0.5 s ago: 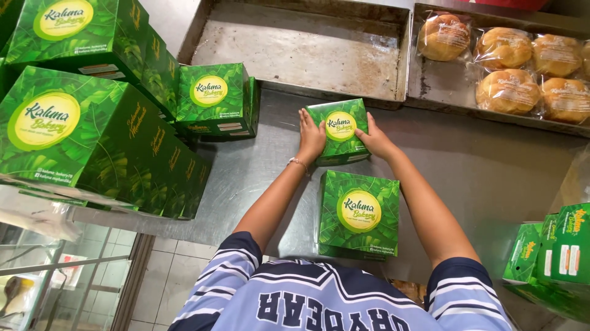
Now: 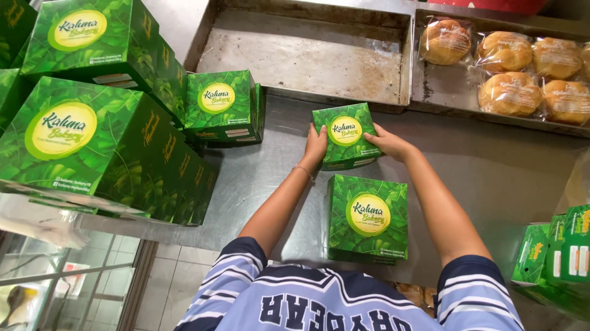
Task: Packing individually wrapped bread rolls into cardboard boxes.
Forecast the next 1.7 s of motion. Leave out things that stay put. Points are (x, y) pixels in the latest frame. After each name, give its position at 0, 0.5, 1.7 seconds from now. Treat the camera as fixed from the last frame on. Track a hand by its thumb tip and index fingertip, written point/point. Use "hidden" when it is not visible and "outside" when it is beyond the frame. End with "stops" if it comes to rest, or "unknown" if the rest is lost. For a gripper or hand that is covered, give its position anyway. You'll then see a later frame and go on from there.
small green bakery box: (346, 135) (334, 103) (235, 92)
left hand: (324, 126)/(314, 121) (286, 98)/(303, 95) (331, 239)/(340, 202)
right hand: (364, 134)/(365, 123) (365, 99)/(361, 84) (419, 184)/(435, 165)

